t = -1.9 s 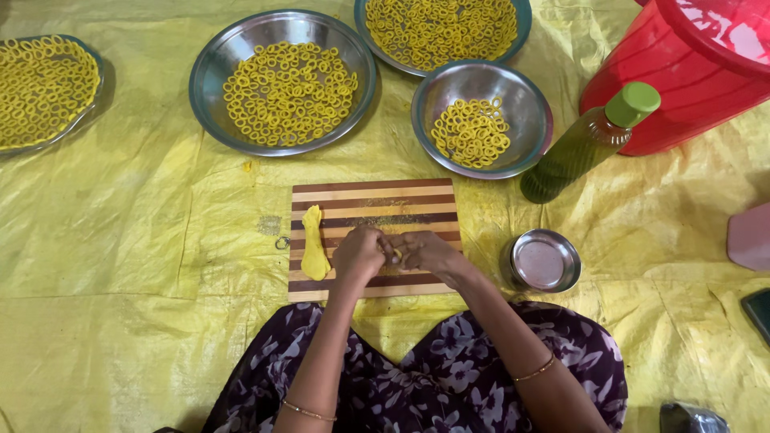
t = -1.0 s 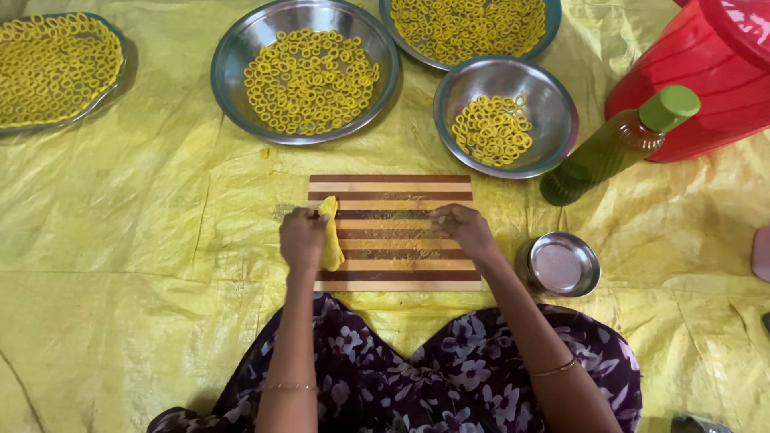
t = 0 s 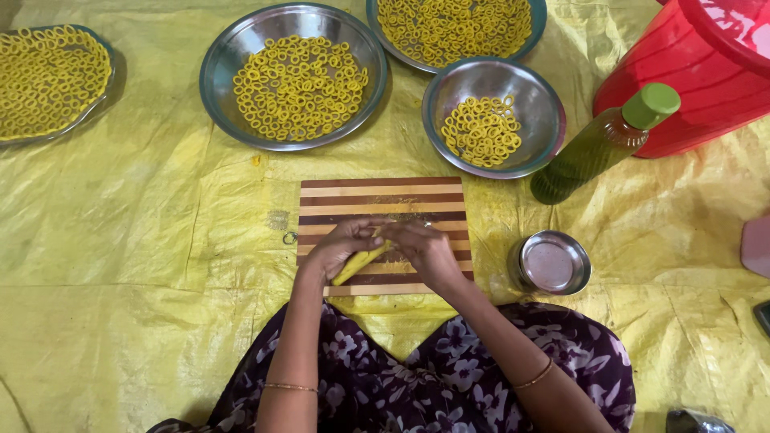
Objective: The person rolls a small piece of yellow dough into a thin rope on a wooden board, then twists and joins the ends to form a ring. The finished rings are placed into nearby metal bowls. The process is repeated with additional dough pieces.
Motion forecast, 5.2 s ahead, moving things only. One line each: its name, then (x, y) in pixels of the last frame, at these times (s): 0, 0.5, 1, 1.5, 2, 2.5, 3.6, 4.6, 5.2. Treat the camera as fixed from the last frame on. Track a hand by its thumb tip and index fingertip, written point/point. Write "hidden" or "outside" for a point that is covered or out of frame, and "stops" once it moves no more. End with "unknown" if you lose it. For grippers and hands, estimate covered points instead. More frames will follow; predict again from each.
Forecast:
large yellow dough lump: (359, 260) (351, 247) (315, 215) (323, 215) (309, 242) stops
small yellow dough piece: hidden (417, 215) (397, 245) (398, 245) hidden hidden hidden hidden (388, 271)
left hand: (384, 245)/(392, 222) (376, 231)/(376, 220) (325, 219)/(300, 191) (341, 227)/(316, 199) (431, 225)/(404, 192) (416, 186)/(383, 158) (418, 304)/(395, 270) (421, 198)/(391, 168) (419, 279)/(399, 246)
right hand: (394, 244)/(383, 234) (427, 217)/(419, 214) (399, 249)/(397, 236) (401, 241)/(399, 238) (436, 217)/(443, 212) (432, 220)/(439, 218) (436, 224)/(440, 218) stops

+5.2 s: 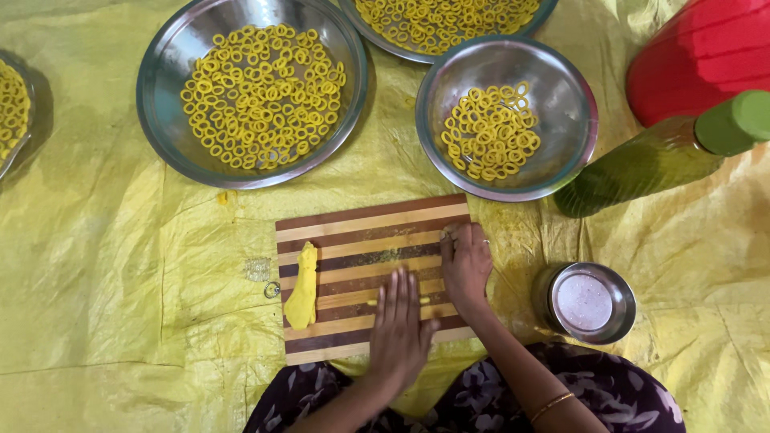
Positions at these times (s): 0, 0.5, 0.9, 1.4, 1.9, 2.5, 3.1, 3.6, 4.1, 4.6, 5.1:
small yellow dough piece: (398, 302) (396, 266) (395, 279) (393, 295) (388, 278) (385, 302) (390, 300) (395, 321) (395, 323) (396, 305) (395, 292)
left hand: (434, 310)/(408, 271) (435, 235)/(403, 200) (426, 249)/(398, 214) (428, 303)/(408, 261) (395, 218)/(362, 177) (395, 257)/(363, 218) (395, 252)/(361, 218) (414, 293)/(385, 252) (425, 295)/(393, 254) (431, 286)/(401, 246) (425, 238)/(391, 205)

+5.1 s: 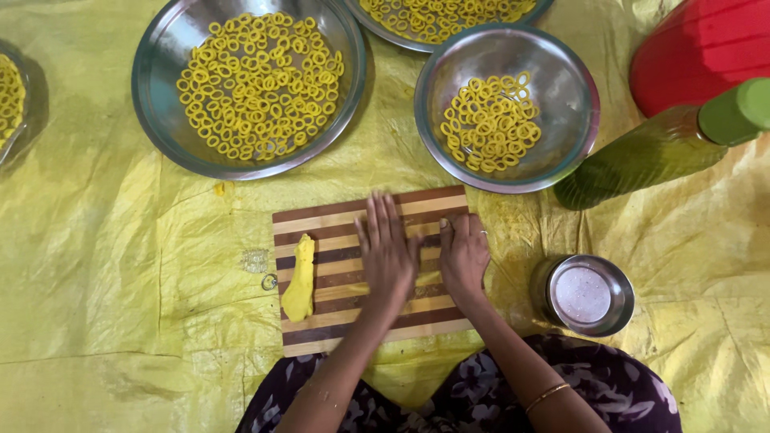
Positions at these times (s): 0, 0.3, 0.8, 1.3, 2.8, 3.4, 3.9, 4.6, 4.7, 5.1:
small yellow dough piece: (392, 283) (392, 301) (397, 308) (403, 317) (384, 297) (382, 288) (381, 272) (382, 277) (383, 296) (383, 275)
left hand: (423, 228)/(389, 196) (432, 256)/(399, 221) (440, 274)/(407, 236) (447, 302)/(422, 254) (398, 273)/(385, 219) (457, 243)/(425, 206) (447, 204)/(409, 168) (452, 216)/(418, 180) (456, 262)/(427, 220) (449, 211)/(412, 176)
right hand: (445, 223)/(451, 222) (447, 223)/(453, 224) (478, 215)/(474, 220) (479, 216)/(475, 221) (473, 217)/(469, 226) (480, 218)/(474, 222) stops

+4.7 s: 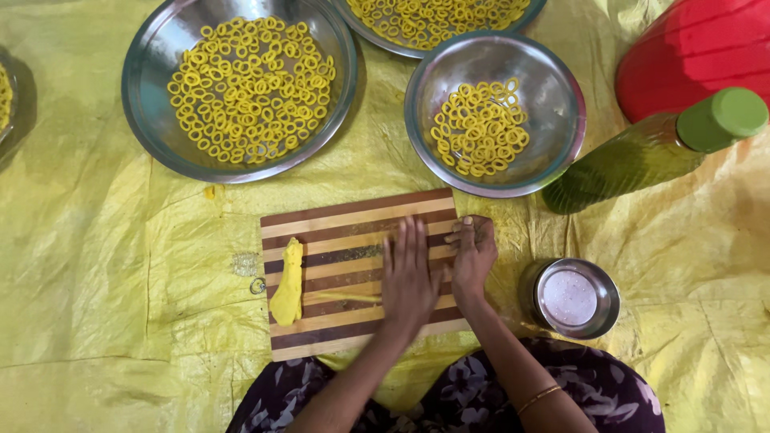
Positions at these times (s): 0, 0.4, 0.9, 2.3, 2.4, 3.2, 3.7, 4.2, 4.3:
small yellow dough piece: (373, 298) (373, 278) (372, 284) (378, 275) (376, 256) (376, 283) (382, 280) (386, 300) (387, 299)
left hand: (446, 265)/(418, 223) (439, 214)/(402, 180) (440, 228)/(409, 190) (415, 228)/(384, 194) (414, 195)/(380, 163) (428, 219)/(393, 186) (386, 244)/(358, 202) (388, 290)/(358, 242) (390, 288)/(360, 239)

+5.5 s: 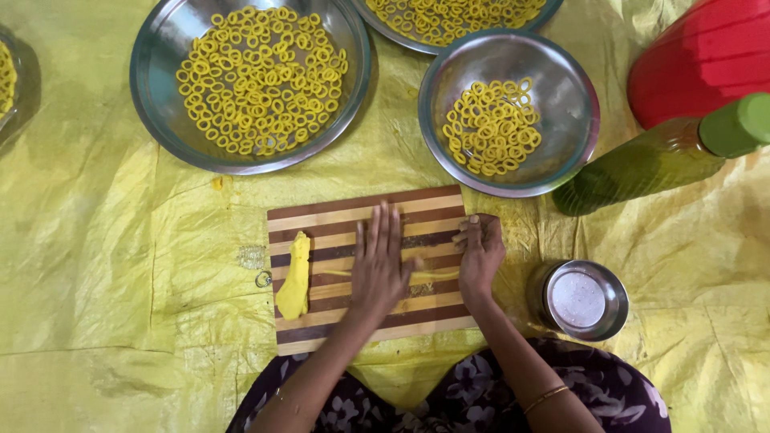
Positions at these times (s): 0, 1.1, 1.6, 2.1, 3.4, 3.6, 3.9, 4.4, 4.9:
small yellow dough piece: (387, 275) (389, 246) (392, 276) (384, 252) stops
left hand: (423, 256)/(394, 210) (416, 187)/(386, 152) (433, 264)/(404, 216) (435, 243)/(420, 190) (130, 347)/(107, 327) (129, 358)/(108, 340) (118, 389)/(105, 367) (377, 259)/(384, 211) (400, 206)/(376, 165)
right hand: (475, 218)/(470, 225) (473, 219)/(467, 225) (473, 219)/(467, 225) (472, 216)/(468, 222) (436, 264)/(443, 250) (431, 265)/(439, 251) (415, 267)/(424, 255) (444, 233)/(447, 216) (448, 218)/(449, 206)

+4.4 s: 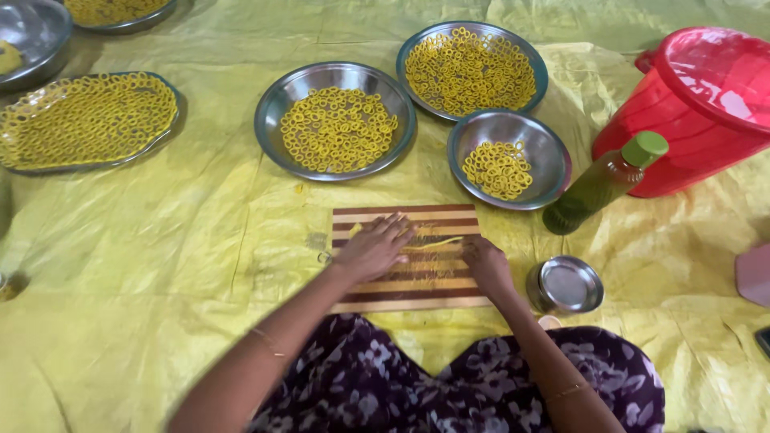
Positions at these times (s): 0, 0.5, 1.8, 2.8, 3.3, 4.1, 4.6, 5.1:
small yellow dough piece: (419, 247) (416, 260) (411, 274) (402, 253) (423, 250) (414, 244) (419, 240) (419, 240)
left hand: (411, 259)/(418, 224) (426, 232)/(409, 200) (363, 134)/(352, 103) (389, 252)/(398, 258) (398, 252)/(402, 250) (407, 242)/(409, 241) (410, 246)/(412, 241) (412, 251)/(412, 242)
right hand: (461, 251)/(464, 238) (464, 239)/(465, 232) (412, 281)/(407, 270) (417, 249)/(416, 247) (430, 239)/(424, 239) (421, 250)/(419, 239) stops

